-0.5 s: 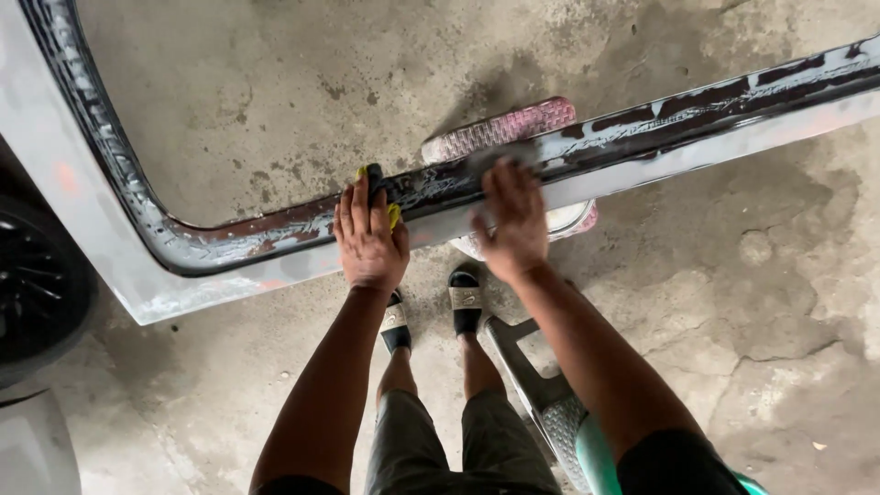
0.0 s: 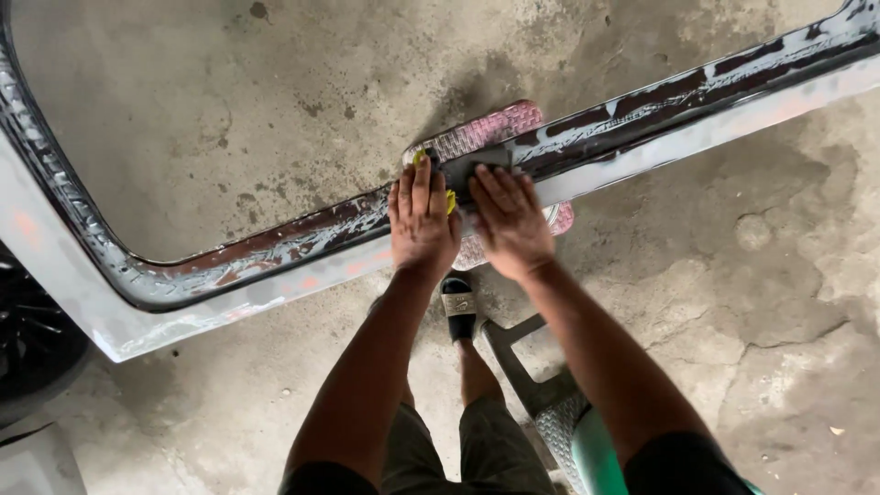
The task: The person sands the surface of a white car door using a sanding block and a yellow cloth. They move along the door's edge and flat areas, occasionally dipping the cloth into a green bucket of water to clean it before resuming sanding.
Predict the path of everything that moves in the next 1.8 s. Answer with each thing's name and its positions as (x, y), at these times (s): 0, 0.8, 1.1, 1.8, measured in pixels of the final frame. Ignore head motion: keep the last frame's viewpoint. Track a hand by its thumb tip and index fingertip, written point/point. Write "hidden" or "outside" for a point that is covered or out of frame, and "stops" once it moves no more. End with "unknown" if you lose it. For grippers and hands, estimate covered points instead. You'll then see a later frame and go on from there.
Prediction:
gray sanding pad: (480, 173) (507, 154) (346, 217) (223, 258)
yellow and dark cloth: (433, 180) (339, 221) (257, 251) (166, 284)
left hand: (453, 210)/(435, 169) (360, 250)/(338, 215) (285, 273)/(254, 243) (193, 308)/(160, 276)
right hand: (472, 214)/(475, 179) (481, 192)/(498, 157) (344, 265)/(346, 226) (223, 301)/(231, 258)

